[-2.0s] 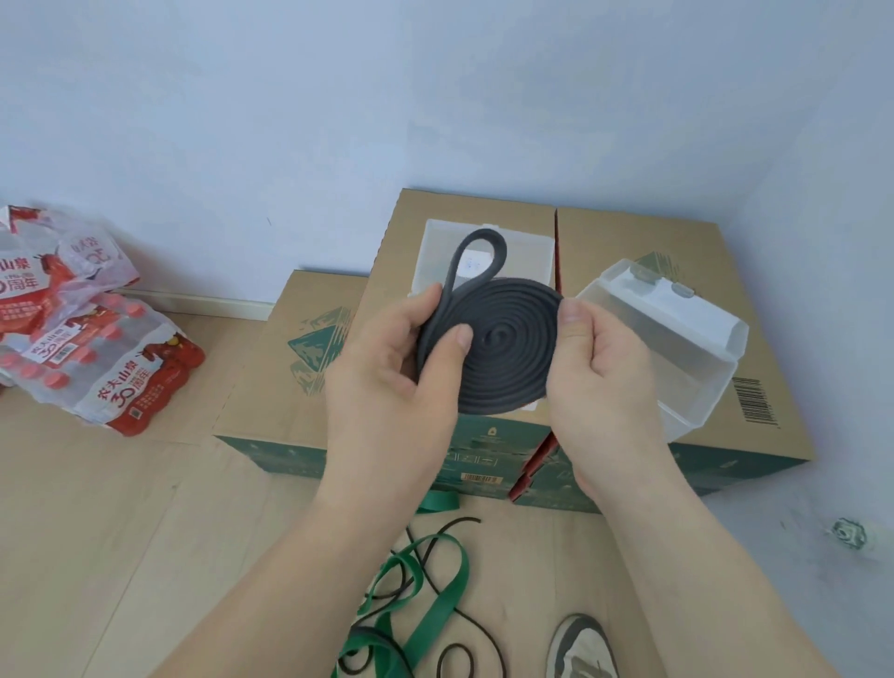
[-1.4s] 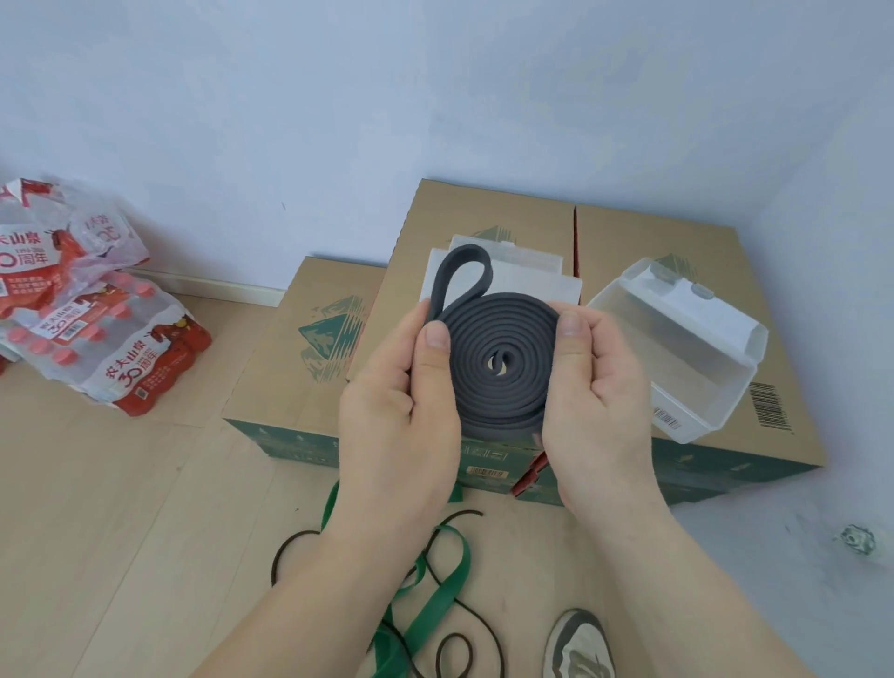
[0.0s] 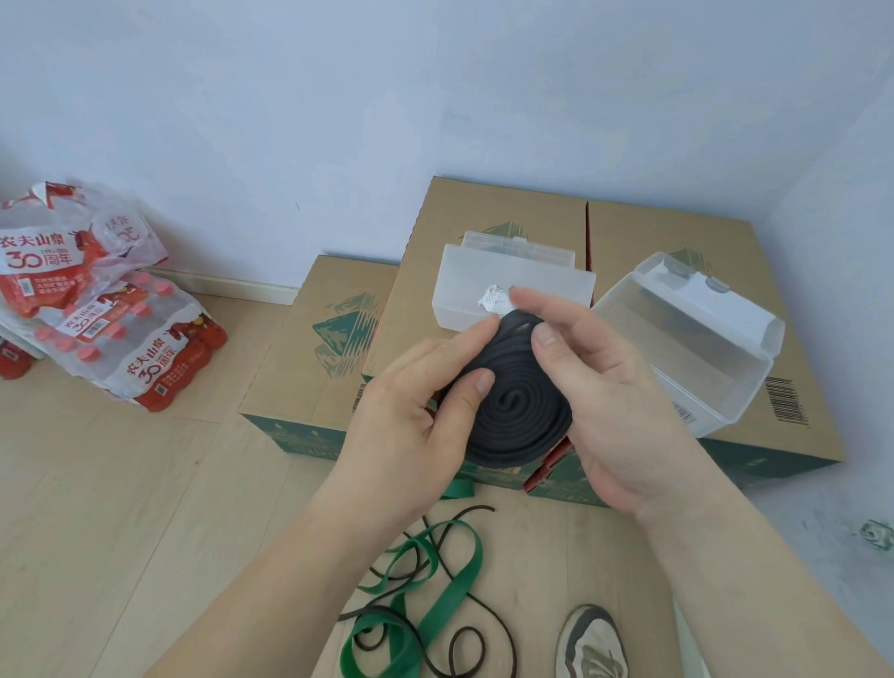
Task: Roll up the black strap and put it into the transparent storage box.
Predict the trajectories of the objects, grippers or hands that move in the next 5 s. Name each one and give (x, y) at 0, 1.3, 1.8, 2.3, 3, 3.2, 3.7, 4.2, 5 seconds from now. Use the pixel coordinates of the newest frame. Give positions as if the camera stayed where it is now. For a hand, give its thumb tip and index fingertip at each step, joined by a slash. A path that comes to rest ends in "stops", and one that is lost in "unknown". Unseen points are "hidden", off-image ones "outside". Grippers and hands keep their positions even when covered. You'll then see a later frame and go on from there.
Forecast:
black strap: (511, 396) (429, 329) (492, 342) (510, 362) (497, 354) (496, 356) (493, 351) (496, 363) (494, 363)
transparent storage box with white sticker on lid: (513, 284) (499, 307) (497, 306) (489, 309) stops
left hand: (477, 376)/(490, 317) (400, 293)/(394, 252) (487, 314)/(502, 291) (500, 325)/(531, 316) (465, 362)/(494, 318) (460, 364)/(491, 317) (495, 383)/(489, 332) (473, 384)/(479, 358) (473, 384)/(461, 374)
right hand: (539, 333)/(514, 300) (508, 394)/(510, 382) (512, 380)/(550, 308) (508, 389)/(514, 316) (501, 381)/(481, 314) (501, 384)/(481, 331) (501, 394)/(485, 364) (479, 400)/(506, 372) (485, 407)/(472, 314)

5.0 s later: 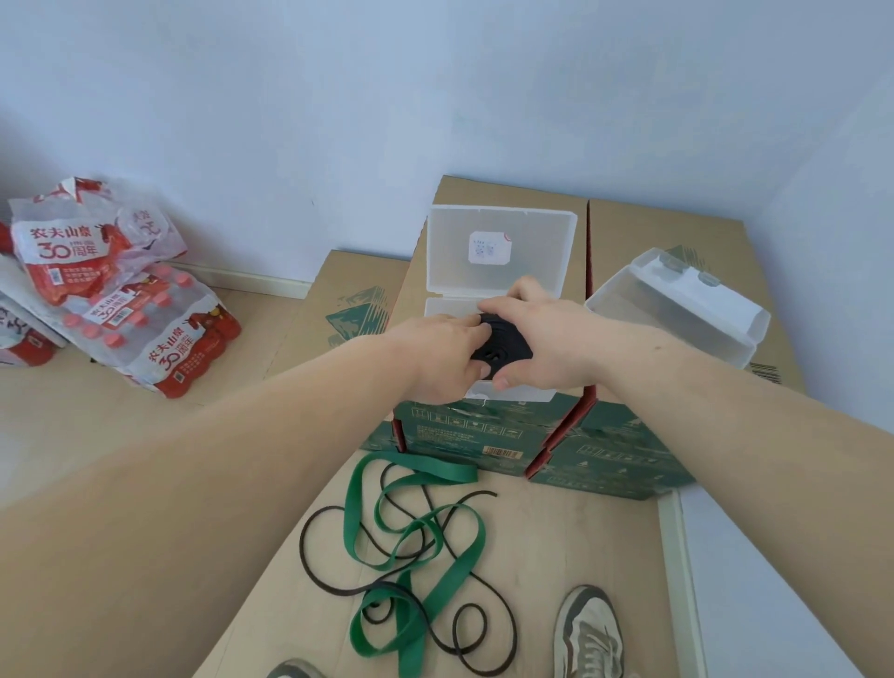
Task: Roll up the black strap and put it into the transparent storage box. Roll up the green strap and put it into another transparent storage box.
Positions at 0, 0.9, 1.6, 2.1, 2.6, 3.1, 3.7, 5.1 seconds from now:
black strap: (500, 347) (494, 306) stops
green strap: (412, 552) (412, 552) (412, 552) (417, 540) (409, 535) (374, 481) (470, 426) (439, 474)
left hand: (481, 364)/(470, 355) (445, 333)/(468, 328) (382, 604)/(382, 591) (401, 565)/(407, 543) (387, 564)/(377, 524) (379, 540)/(392, 502) (424, 496)/(387, 497) (465, 477)/(420, 429)
right hand: (493, 383)/(481, 300) (530, 336)/(510, 333) (474, 595)/(487, 568) (411, 560)/(415, 545) (405, 547)/(405, 511) (326, 533)/(290, 487) (537, 443)/(516, 366) (449, 491)/(472, 445)

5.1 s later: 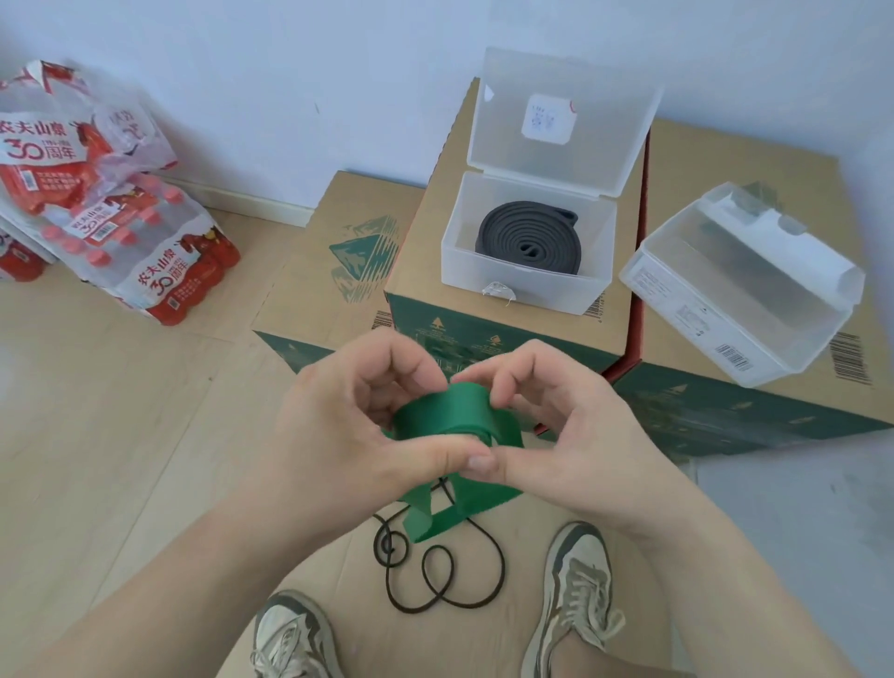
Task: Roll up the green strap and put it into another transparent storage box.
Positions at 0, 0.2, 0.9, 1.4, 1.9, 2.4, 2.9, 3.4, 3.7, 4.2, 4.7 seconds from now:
green strap: (450, 433) (453, 432) (475, 362) (459, 427) (503, 405) (481, 422) (470, 422) (480, 393) (430, 403) (440, 424) (467, 406)
left hand: (490, 451)/(434, 385) (485, 449)/(442, 378) (435, 385)/(416, 312) (460, 418)/(460, 358) (482, 486)/(472, 439) (482, 440)/(478, 390) (490, 414)/(466, 332) (431, 428)/(428, 379) (438, 394)/(402, 346) (467, 492)/(460, 396) (440, 431)/(432, 346)
right hand: (465, 461)/(497, 408) (460, 449)/(481, 383) (563, 350)/(571, 337) (475, 430)/(485, 378) (549, 350)/(558, 327) (515, 439)/(532, 371) (474, 419)/(489, 391) (542, 360)/(562, 344) (462, 457)/(507, 405) (460, 410)/(442, 377) (531, 404)/(519, 376)

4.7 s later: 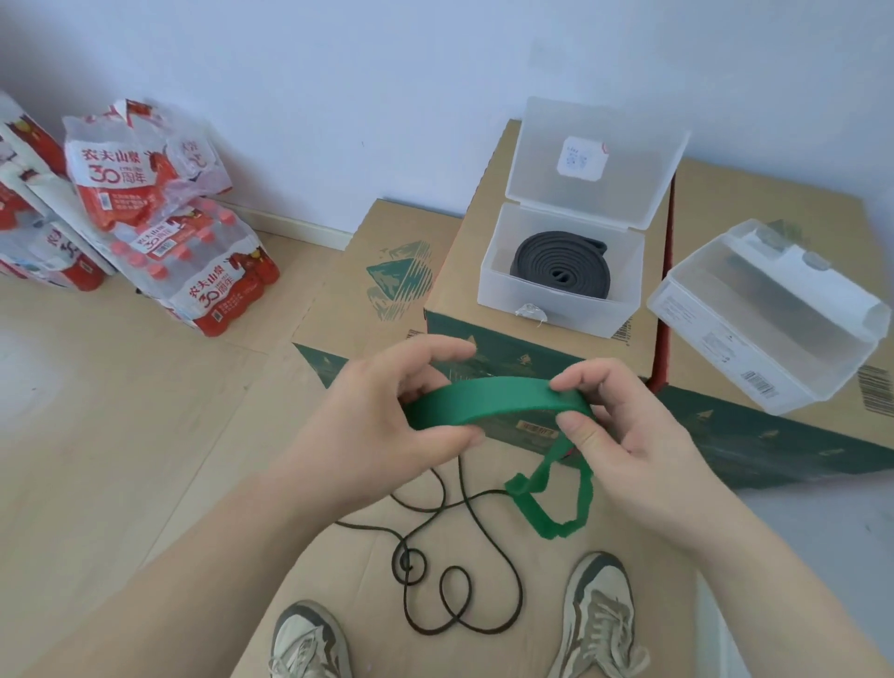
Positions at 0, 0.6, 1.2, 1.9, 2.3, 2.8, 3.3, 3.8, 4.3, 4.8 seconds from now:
green strap: (506, 412) (476, 477) (503, 418) (488, 457) (507, 409) (494, 469) (515, 431) (510, 467) (530, 472) (545, 442)
left hand: (480, 434)/(476, 356) (519, 487)/(492, 390) (472, 403)/(470, 374) (527, 486)/(507, 388) (488, 435)/(484, 350) (506, 443)/(507, 399) (476, 441)/(476, 392) (501, 440)/(521, 422) (454, 455)/(461, 448) (457, 475)/(470, 435)
right hand: (563, 416)/(553, 388) (499, 457)/(497, 437) (538, 452)/(550, 434) (516, 446)/(532, 425) (570, 392)/(588, 381) (514, 456)/(526, 416) (566, 409)/(563, 389) (530, 451)/(533, 409) (541, 447)/(551, 420) (594, 384)/(600, 373)

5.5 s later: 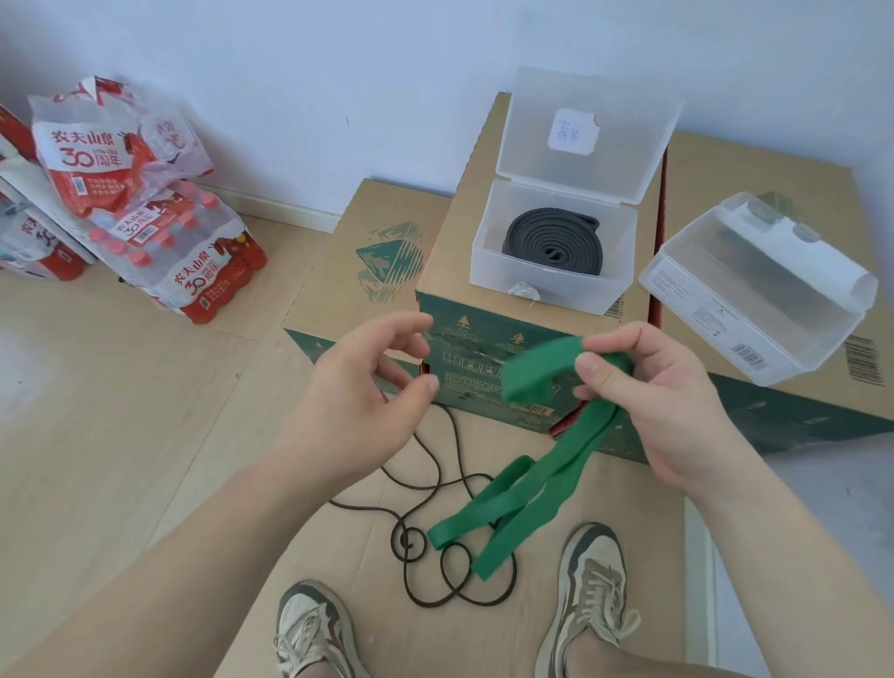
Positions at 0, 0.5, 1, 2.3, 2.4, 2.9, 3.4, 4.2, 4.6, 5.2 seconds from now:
green strap: (552, 426) (503, 442) (514, 436) (503, 429) (505, 426) (500, 432) (506, 403) (502, 402) (498, 409) (492, 397)
left hand: (425, 377)/(431, 318) (510, 466)/(514, 358) (469, 429)/(478, 387) (516, 407)/(494, 364) (510, 405)/(502, 350) (476, 391)/(503, 370) (483, 370)/(492, 333) (475, 376)/(475, 361) (488, 392)/(470, 390) (462, 380)/(472, 362)
right hand: (582, 368)/(585, 355) (549, 423)/(519, 373) (577, 424)/(553, 394) (507, 405)/(516, 395) (511, 398)/(520, 397) (503, 403)/(513, 390) (515, 371)/(528, 378) (515, 374)/(512, 377) (509, 390)/(510, 378) (502, 390)/(511, 368)

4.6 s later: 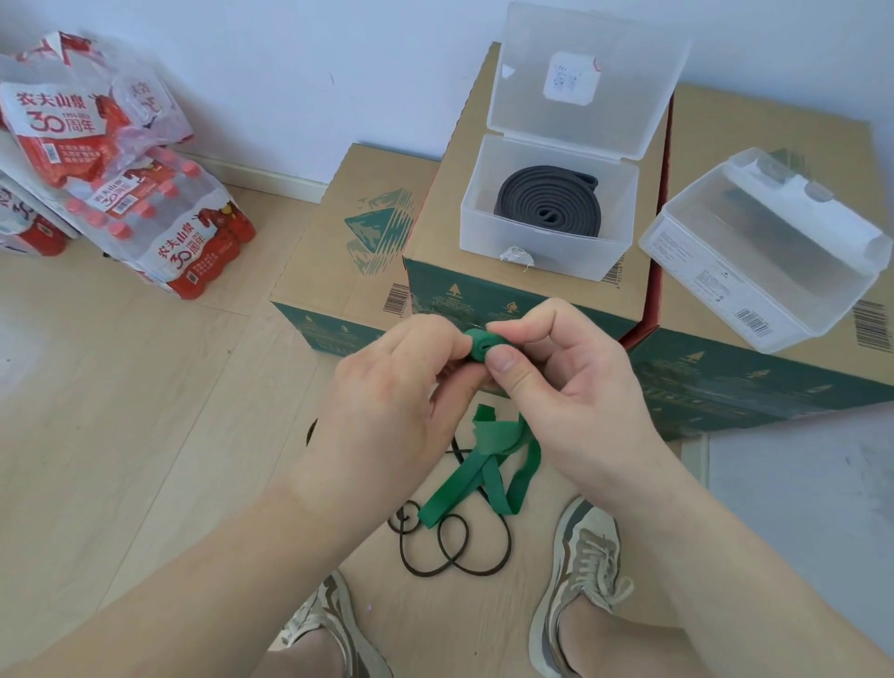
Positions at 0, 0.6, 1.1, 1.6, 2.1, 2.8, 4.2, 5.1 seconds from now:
green strap: (485, 377) (479, 365) (475, 349) (487, 369) (481, 358) (496, 376) (487, 341) (489, 345)
left hand: (474, 360)/(455, 358) (447, 347)/(458, 327) (448, 330)/(436, 332) (463, 363)/(464, 321) (451, 352)/(443, 324) (481, 388)/(469, 347) (472, 334)/(456, 311) (477, 364)/(456, 284)
right hand: (496, 356)/(497, 344) (488, 356)/(499, 334) (486, 350)/(484, 314) (504, 355)/(488, 327) (493, 355)/(488, 305) (496, 382)/(472, 328) (497, 352)/(505, 299) (515, 344)/(497, 307)

